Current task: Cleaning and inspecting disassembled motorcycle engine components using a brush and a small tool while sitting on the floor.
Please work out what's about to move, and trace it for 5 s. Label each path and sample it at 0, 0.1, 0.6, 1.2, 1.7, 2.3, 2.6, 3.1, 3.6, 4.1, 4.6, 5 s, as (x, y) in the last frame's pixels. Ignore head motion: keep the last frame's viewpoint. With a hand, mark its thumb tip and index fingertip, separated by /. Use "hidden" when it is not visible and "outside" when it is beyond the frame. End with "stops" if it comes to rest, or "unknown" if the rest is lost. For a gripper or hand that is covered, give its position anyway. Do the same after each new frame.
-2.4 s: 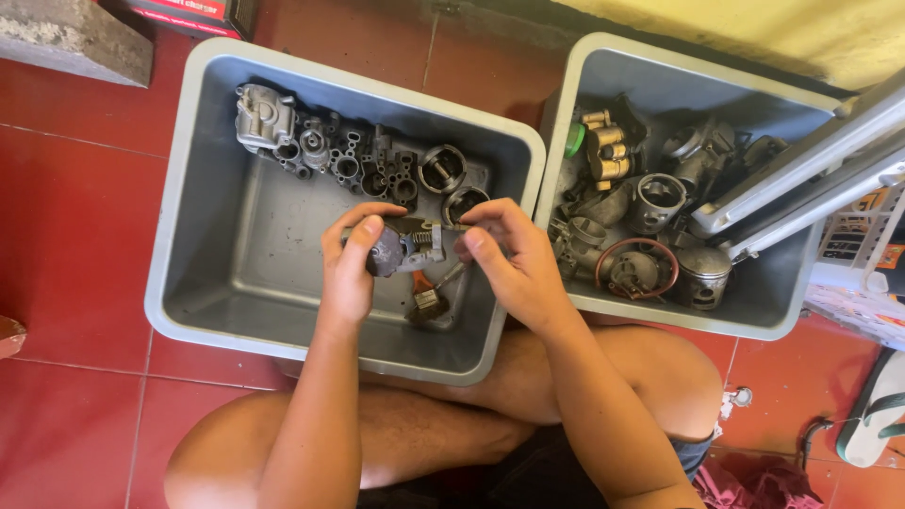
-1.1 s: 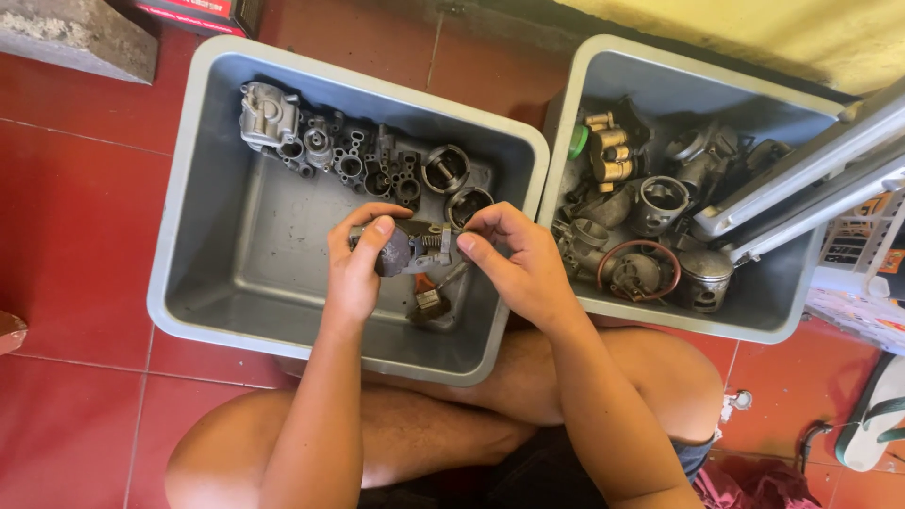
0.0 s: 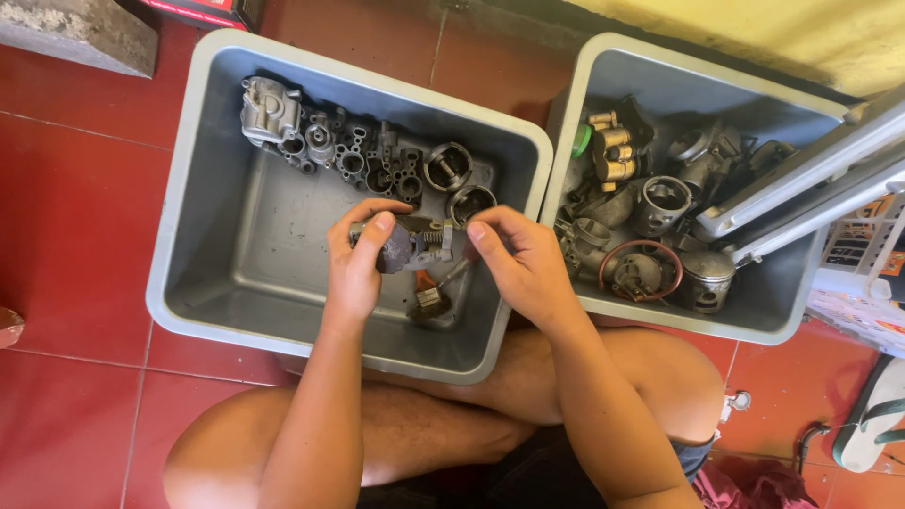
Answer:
gray carburetor top cover with spring and lever: (409, 243) (409, 242) (410, 244) (410, 240) (412, 242) (415, 246) (414, 244) (409, 239) (385, 227) (383, 249) (388, 259) (388, 259)
orange-handled paintbrush: (426, 288) (426, 288) (426, 288) (426, 288) (426, 288) (426, 288) (426, 288) (426, 288) (426, 288) (416, 251) (685, 266) (785, 265)
left hand: (394, 216)/(414, 216) (392, 215)/(412, 215) (397, 215)/(413, 217) (395, 212)/(412, 214) (397, 213)/(414, 215) (401, 216)/(417, 218) (400, 216)/(418, 218) (396, 213)/(413, 211) (389, 247)/(381, 197) (365, 271)/(370, 225) (565, 286)/(569, 272) (618, 279)/(626, 260)
right hand: (474, 226)/(464, 237) (461, 239)/(471, 220) (474, 230)/(467, 239) (472, 227)/(473, 209) (467, 235)/(469, 229) (473, 217)/(462, 245) (474, 217)/(462, 250) (473, 218)/(461, 235) (453, 258)/(450, 236) (408, 308)/(415, 284) (628, 282)/(667, 231) (703, 266)/(703, 240)

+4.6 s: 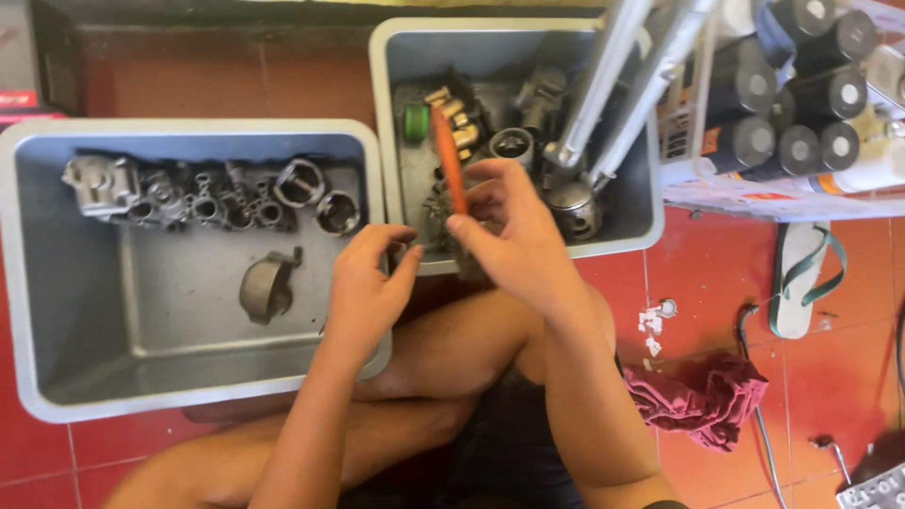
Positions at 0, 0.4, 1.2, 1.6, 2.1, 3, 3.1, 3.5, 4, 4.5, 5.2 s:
gray carburetor top cover with spring and lever: (266, 287) (266, 287) (252, 282) (173, 290) (173, 274) (154, 275) (150, 277) (142, 279) stops
orange-handled paintbrush: (454, 191) (563, 164) (246, 306) (200, 290) (212, 271) (202, 287) (203, 288) (230, 265) (476, 175) (490, 174) (515, 162)
grimy domed carburetor top cover: (470, 182) (470, 182) (470, 182) (470, 182) (470, 182) (470, 182) (470, 182) (470, 182) (465, 191) (460, 198) (478, 190)
left hand: (417, 251)/(415, 237) (473, 230)/(473, 211) (254, 304)/(233, 280) (181, 291)/(171, 285) (153, 285)/(157, 283) (138, 302)/(158, 297) (148, 321)/(153, 303) (100, 325)/(143, 325) (425, 203)/(436, 189) (462, 204)/(449, 202) (481, 198)/(469, 188)
right hand: (455, 226)/(472, 172) (529, 192)/(525, 171) (249, 330)/(253, 302) (201, 305)/(196, 283) (216, 286)/(210, 273) (186, 301)/(194, 277) (189, 304)/(195, 279) (222, 267)/(220, 255) (461, 200)/(460, 193) (480, 202)/(483, 200) (500, 188)/(502, 176)

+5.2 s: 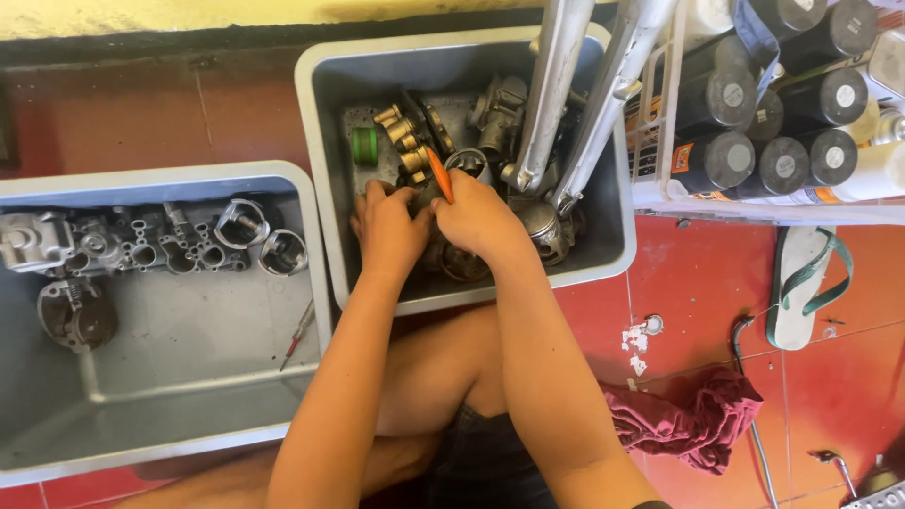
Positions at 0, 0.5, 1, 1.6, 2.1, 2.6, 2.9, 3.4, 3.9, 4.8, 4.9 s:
orange-handled paintbrush: (443, 181) (462, 183) (406, 259) (325, 325) (345, 312) (379, 269) (346, 267) (333, 302) (337, 264) (350, 266) (345, 287)
grimy domed carburetor top cover: (423, 202) (420, 217) (332, 317) (258, 378) (244, 369) (223, 361) (245, 347) (254, 341) (264, 351) stops
left hand: (425, 211)/(415, 199) (424, 220)/(415, 216) (371, 343)/(296, 263) (234, 357)/(257, 315) (237, 371)/(246, 312) (155, 344)/(240, 307) (177, 328)/(249, 297) (209, 317)/(250, 300) (238, 320)/(274, 305) (319, 353)/(285, 302) (313, 355)/(274, 300)
right hand: (437, 205)/(446, 187) (419, 178)/(444, 176) (365, 295)/(355, 233) (284, 361)/(270, 302) (302, 343)/(292, 301) (400, 212)/(362, 249) (311, 280)/(324, 258) (285, 332)/(296, 305) (297, 278)/(312, 265) (310, 279)/(323, 276) (300, 313)/(315, 300)

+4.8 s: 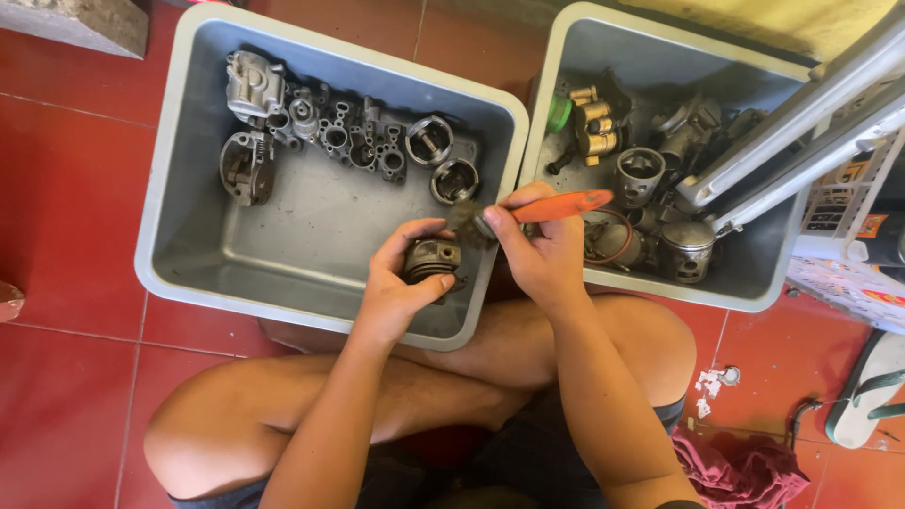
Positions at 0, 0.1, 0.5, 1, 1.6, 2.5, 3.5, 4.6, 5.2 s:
orange-handled paintbrush: (534, 213) (528, 229) (505, 230) (520, 227) (504, 240) (498, 269) (512, 225) (519, 238) (524, 236)
grimy domed carburetor top cover: (431, 262) (428, 261) (407, 270) (404, 268) (409, 258) (405, 258) (428, 274) stops
left hand: (456, 284)/(442, 226) (452, 284)/(435, 221) (370, 244)/(409, 232) (364, 229)/(409, 227) (370, 221)/(405, 211) (384, 224)/(405, 211) (419, 255)/(449, 217) (394, 235)/(439, 229) (403, 234)/(443, 228)
right hand: (492, 212)/(504, 214) (477, 238)/(492, 232) (462, 240)/(476, 232) (476, 229)/(484, 224) (461, 243)/(474, 239) (441, 279)/(457, 269) (478, 227)/(479, 231) (476, 243)/(481, 240) (486, 241)/(488, 241)

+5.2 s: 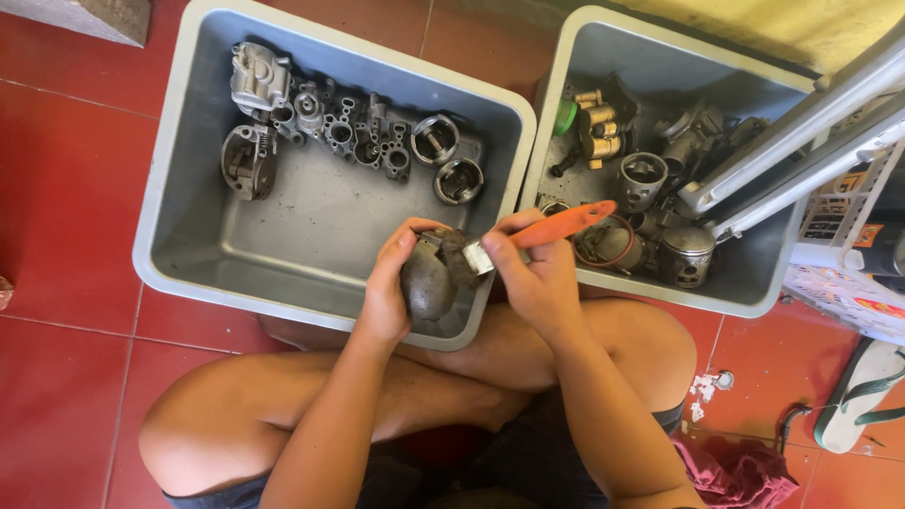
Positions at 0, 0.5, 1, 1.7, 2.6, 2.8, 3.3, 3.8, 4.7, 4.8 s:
orange-handled paintbrush: (530, 236) (467, 286) (507, 251) (493, 268) (511, 245) (501, 274) (514, 257) (540, 231) (531, 228) (539, 227)
grimy domed carburetor top cover: (430, 274) (411, 255) (411, 251) (417, 254) (437, 238) (442, 244) (439, 252) stops
left hand: (410, 232)/(449, 226) (393, 216)/(413, 208) (389, 214)/(408, 205) (394, 215)/(417, 206) (425, 230)/(425, 189) (424, 232)/(417, 192) (420, 219)/(430, 204) (401, 219)/(437, 208) stops
right hand: (492, 240)/(494, 240) (425, 300)/(441, 291) (464, 260)/(476, 255) (445, 282)/(462, 278) (466, 259)/(477, 250) (443, 305)/(460, 284) (458, 281)/(478, 263) (488, 247)/(499, 236) (485, 236)/(490, 229) (499, 230)/(506, 223)

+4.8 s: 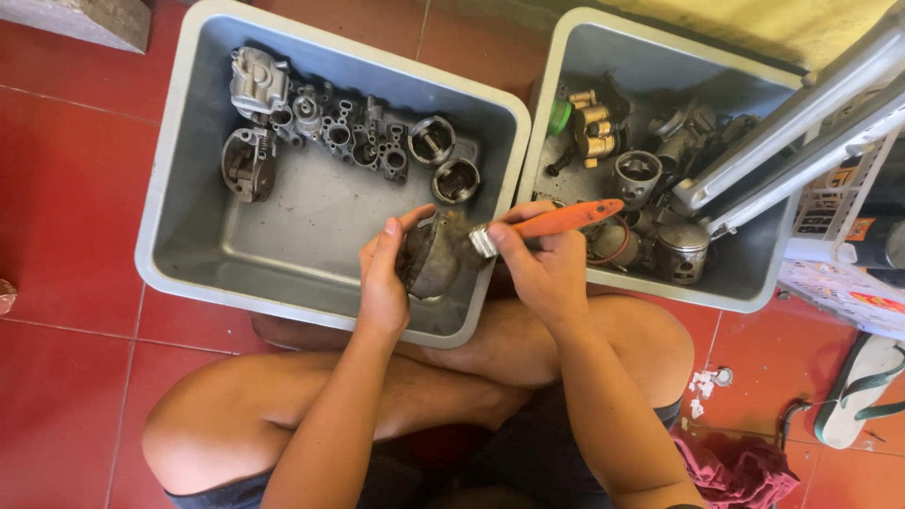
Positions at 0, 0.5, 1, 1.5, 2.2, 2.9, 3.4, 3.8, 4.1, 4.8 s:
orange-handled paintbrush: (534, 226) (510, 252) (550, 221) (549, 225) (532, 235) (481, 301) (490, 259) (492, 262) (503, 240) (504, 278)
left hand: (393, 219)/(429, 206) (391, 225)/(428, 210) (402, 228)/(435, 221) (418, 228)/(443, 221) (412, 243)/(425, 224) (416, 241)/(429, 205) (414, 233)/(436, 207) (412, 232)/(437, 207) (411, 231)/(436, 204) (400, 241)/(426, 199)
right hand: (495, 229)/(502, 223) (463, 273)/(477, 260) (508, 222)/(514, 224) (507, 226)/(516, 229) (504, 234)/(497, 241) (436, 311)/(449, 292) (451, 256)/(464, 242) (453, 261)/(471, 246) (460, 247)/(474, 232) (452, 296)/(470, 284)

